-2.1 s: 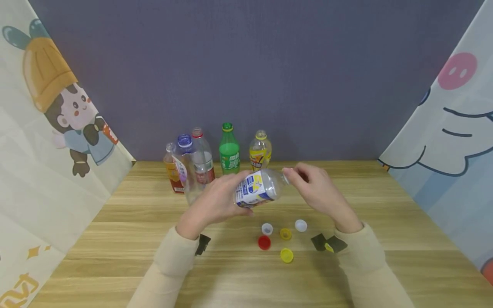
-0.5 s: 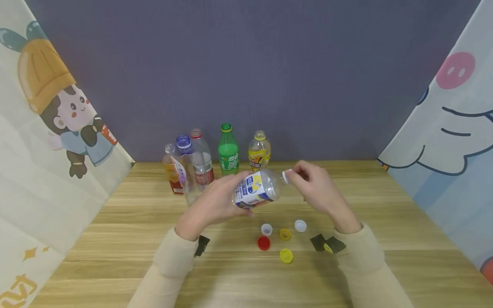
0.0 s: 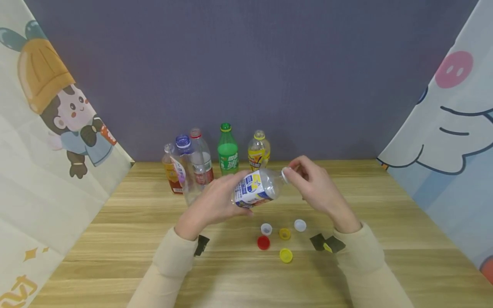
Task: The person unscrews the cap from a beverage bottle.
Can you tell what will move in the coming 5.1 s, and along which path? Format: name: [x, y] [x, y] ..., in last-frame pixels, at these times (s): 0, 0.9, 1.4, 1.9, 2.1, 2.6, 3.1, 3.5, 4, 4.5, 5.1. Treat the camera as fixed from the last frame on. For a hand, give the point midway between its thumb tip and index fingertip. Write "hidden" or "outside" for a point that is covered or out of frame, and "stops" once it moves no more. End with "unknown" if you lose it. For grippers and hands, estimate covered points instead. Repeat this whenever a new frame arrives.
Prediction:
right hand: [289, 172] [291, 178] [291, 174] [296, 178] [292, 178] [289, 178] [299, 176] [294, 178] [291, 178] [297, 176] [291, 177]

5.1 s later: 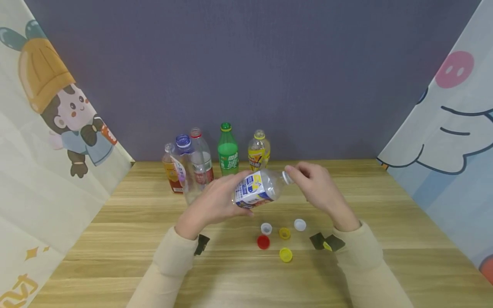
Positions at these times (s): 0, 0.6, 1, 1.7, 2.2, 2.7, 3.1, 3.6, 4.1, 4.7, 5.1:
right hand: [291, 176] [292, 176] [302, 176] [295, 178] [302, 175] [297, 178] [293, 176] stops

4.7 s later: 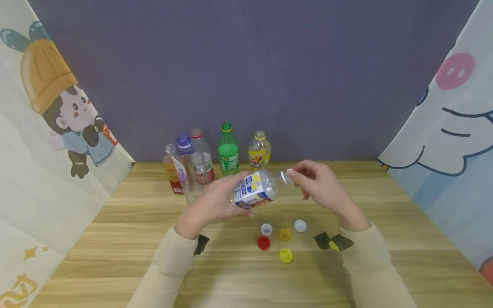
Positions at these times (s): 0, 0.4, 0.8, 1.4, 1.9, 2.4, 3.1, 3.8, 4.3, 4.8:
clear bottle with blue and white label: [250, 191] [249, 190] [249, 190] [250, 191] [250, 190] [246, 182] [245, 185] [244, 185] stops
white bottle cap: [288, 176] [289, 175] [291, 176] [291, 179] [290, 181] [293, 178] [292, 188] [296, 191] stops
left hand: [254, 196] [254, 196] [253, 196] [254, 196] [255, 196] [250, 188] [248, 188] stops
right hand: [291, 175] [291, 177] [292, 180] [291, 184] [291, 185] [294, 181] [293, 191] [297, 192] [301, 195] [301, 194]

